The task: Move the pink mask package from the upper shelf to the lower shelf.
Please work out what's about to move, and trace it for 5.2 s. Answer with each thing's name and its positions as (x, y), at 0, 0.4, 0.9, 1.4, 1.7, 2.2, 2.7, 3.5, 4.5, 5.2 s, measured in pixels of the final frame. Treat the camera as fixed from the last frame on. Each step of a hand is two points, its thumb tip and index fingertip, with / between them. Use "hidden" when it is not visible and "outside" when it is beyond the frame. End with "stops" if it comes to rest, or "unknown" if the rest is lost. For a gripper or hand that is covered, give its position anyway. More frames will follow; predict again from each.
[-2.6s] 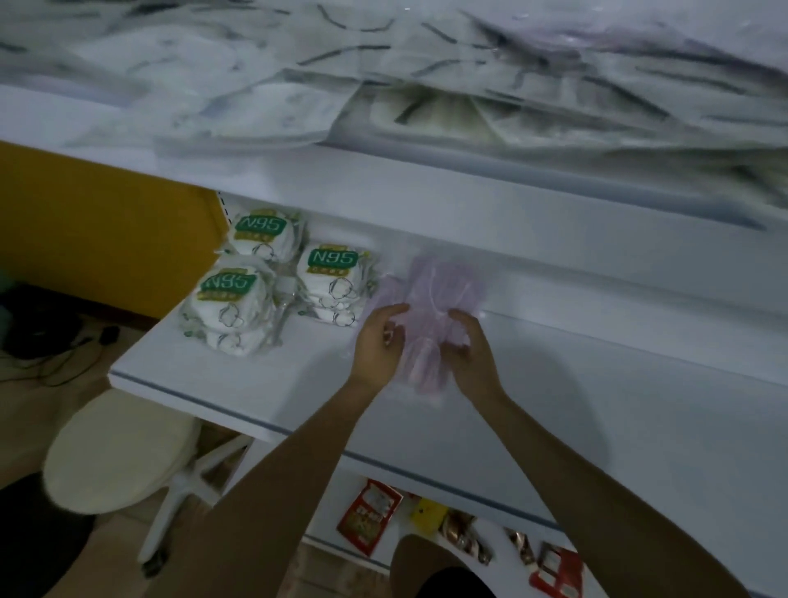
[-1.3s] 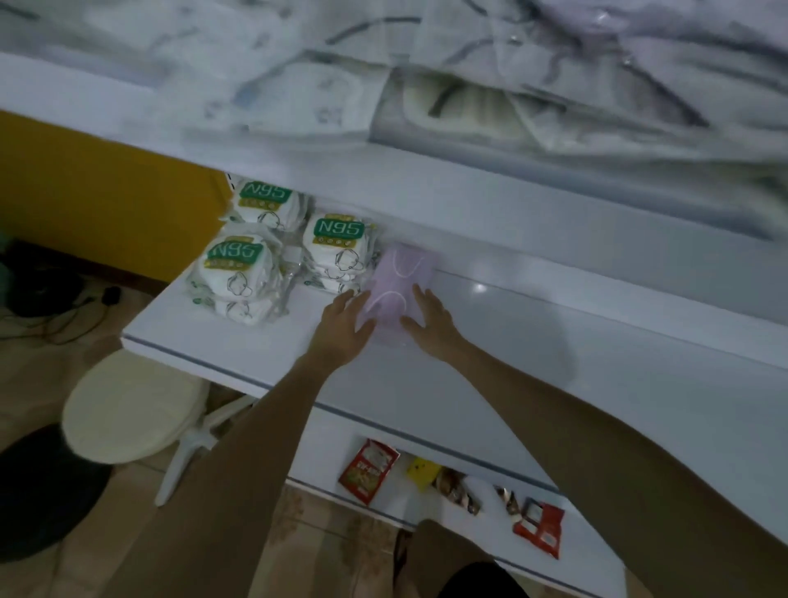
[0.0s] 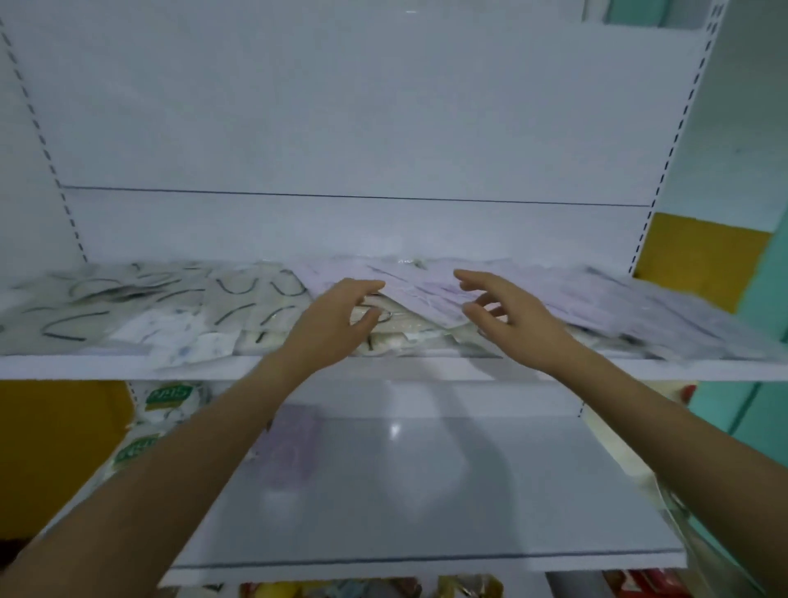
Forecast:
stack of pink mask packages: (332, 273) (332, 273) (335, 276) (321, 272) (328, 286) (276, 261) (254, 261) (282, 225) (204, 247) (209, 235)
left hand: (378, 309)/(380, 283) (294, 279)/(299, 261) (320, 279)/(306, 259) (294, 272)/(294, 260) (329, 277)/(317, 260) (257, 257)/(265, 234) (232, 263)/(230, 238) (267, 197)/(250, 181) (187, 241)/(182, 218) (190, 230)/(170, 199)
right hand: (464, 303)/(451, 272) (389, 279)/(377, 258) (357, 266)/(349, 245) (334, 274)/(333, 252) (350, 288)/(337, 279) (363, 275)/(364, 256) (330, 278)/(342, 258) (305, 216)/(304, 202) (333, 249)/(322, 232) (276, 224)/(278, 212)

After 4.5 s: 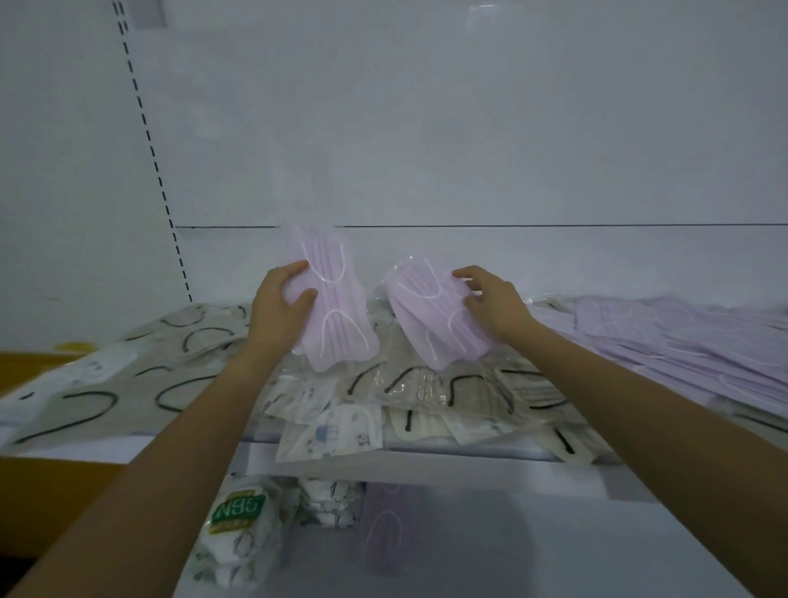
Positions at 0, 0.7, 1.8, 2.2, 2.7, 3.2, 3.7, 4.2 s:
stack of pink mask packages: (329, 297) (340, 286) (482, 265) (557, 267) (669, 294) (672, 279) (611, 265) (590, 290)
left hand: (307, 289)/(302, 261) (317, 279)/(295, 243) (464, 239)/(450, 210) (540, 261)/(520, 207) (656, 278)/(639, 232) (658, 251)/(633, 224) (609, 266)/(549, 192) (577, 311)/(527, 253)
right hand: (470, 294)/(454, 273) (410, 268)/(410, 252) (522, 254)/(523, 228) (709, 316)/(696, 291) (760, 360)/(732, 312) (756, 223)/(763, 193) (645, 260)/(649, 218) (632, 281)/(651, 229)

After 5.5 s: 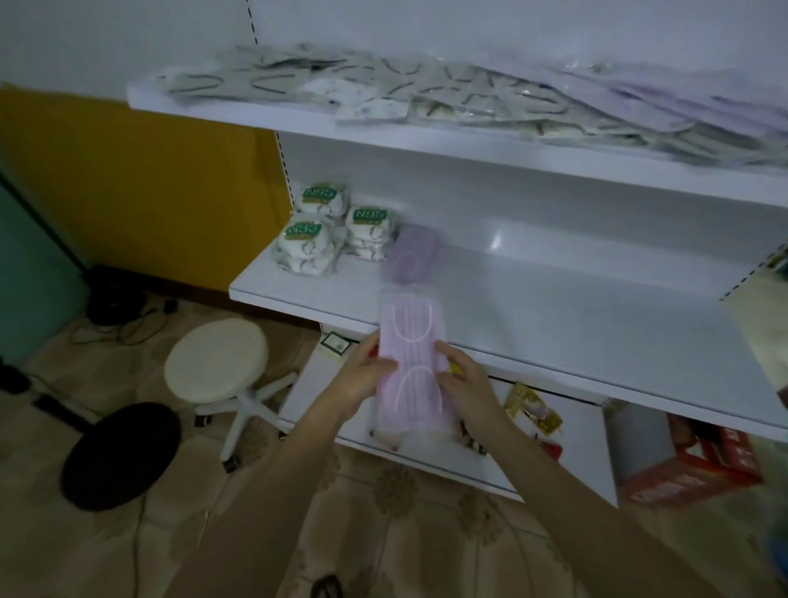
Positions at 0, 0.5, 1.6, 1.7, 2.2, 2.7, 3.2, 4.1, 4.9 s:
stack of pink mask packages: (411, 360) (403, 314) (409, 249) stops
stack of pink mask packages: hidden hidden hidden hidden hidden (515, 71) (515, 71) (483, 83) (509, 31)
left hand: (406, 367)/(404, 332) (372, 324)/(381, 302) (386, 258)/(383, 247) (379, 264)/(375, 250) (314, 266)/(319, 237) (370, 76)/(387, 43) (482, 27)/(486, 8) (450, 50)/(449, 35) outside
right hand: (438, 374)/(433, 343) (417, 318)/(421, 299) (417, 259)/(429, 244) (410, 262)/(422, 246) (347, 266)/(354, 234) (426, 109)/(417, 67) (575, 35)/(570, 12) (501, 77)/(506, 44) (554, 2)/outside

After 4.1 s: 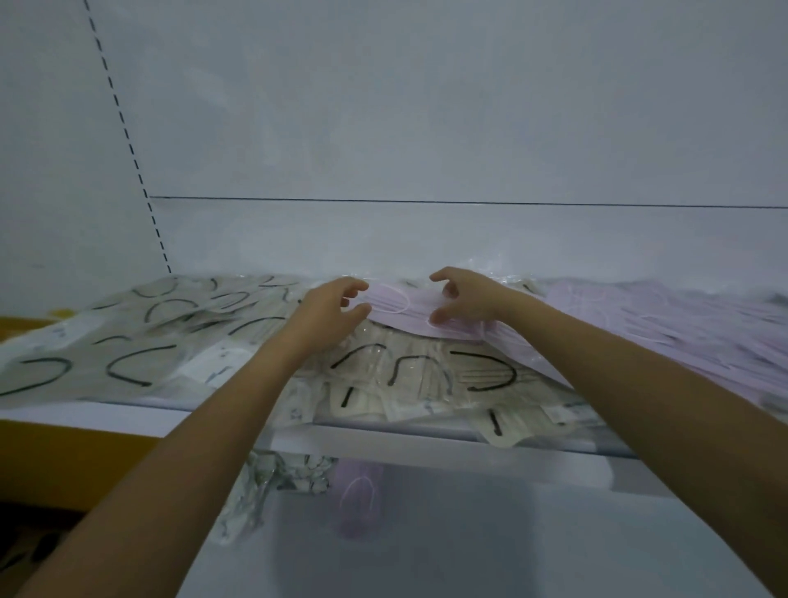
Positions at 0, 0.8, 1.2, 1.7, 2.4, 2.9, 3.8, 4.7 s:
stack of pink mask packages: (412, 308) (430, 264) (409, 238) (351, 257) (394, 267) (539, 271) (526, 305) (575, 289)
left hand: (368, 303)/(366, 283) (403, 257)/(392, 227) (388, 241)/(390, 200) (326, 263)/(327, 219) (372, 262)/(375, 217) (542, 272)/(560, 208) (550, 310)/(561, 270) (626, 300)/(601, 241)
right hand: (431, 317)/(429, 279) (471, 255)/(477, 223) (549, 341)/(532, 283) (491, 357)/(500, 297) (590, 288)/(603, 231) (731, 273)/(720, 237) (710, 412)/(675, 342) (678, 287)/(682, 251)

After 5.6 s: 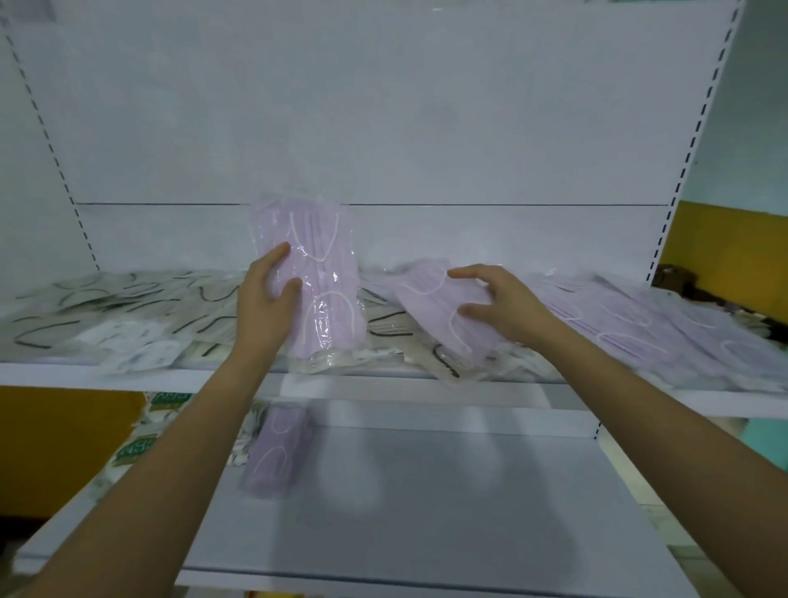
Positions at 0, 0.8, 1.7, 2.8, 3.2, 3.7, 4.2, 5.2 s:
stack of pink mask packages: (313, 280) (270, 277) (302, 261) (293, 256) (295, 264) (312, 260) (129, 493) (265, 439)
left hand: (293, 277)/(286, 243) (252, 280)/(247, 244) (283, 267)/(280, 235) (288, 272)/(233, 205) (298, 268)/(240, 212) (301, 278)/(272, 229) (133, 485)/(123, 426) (240, 471)/(250, 448)
right hand: (458, 304)/(445, 271) (437, 284)/(438, 256) (398, 307)/(409, 285) (333, 277)/(375, 224) (334, 275)/(341, 238) (349, 273)/(356, 240) (213, 463)/(179, 432) (287, 455)/(290, 436)

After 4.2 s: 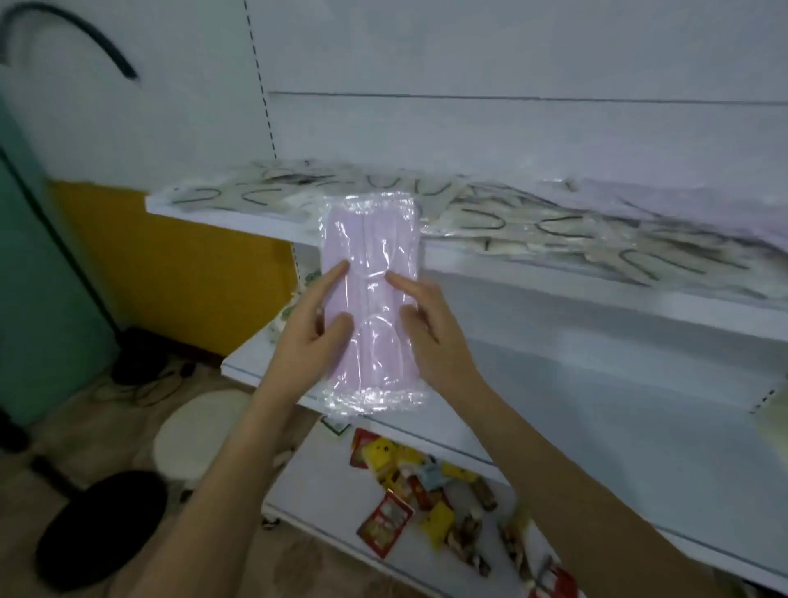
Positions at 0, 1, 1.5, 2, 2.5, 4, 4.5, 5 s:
stack of pink mask packages: (371, 302) (403, 329) stops
pink mask package: hidden hidden hidden hidden hidden (547, 207) (579, 157) (557, 153)
left hand: (346, 312)/(344, 263) (376, 347)/(384, 332) (383, 346)/(382, 337) (368, 336)/(368, 326) (388, 346)/(395, 323) (509, 185)/(511, 164) (554, 145)/(553, 98) (530, 139)/(546, 110)
right hand: (406, 309)/(388, 275) (416, 344)/(417, 330) (411, 350)/(413, 333) (415, 353)/(422, 334) (418, 372)/(425, 333) (551, 213)/(563, 183) (610, 153)/(634, 104) (693, 216)/(693, 188)

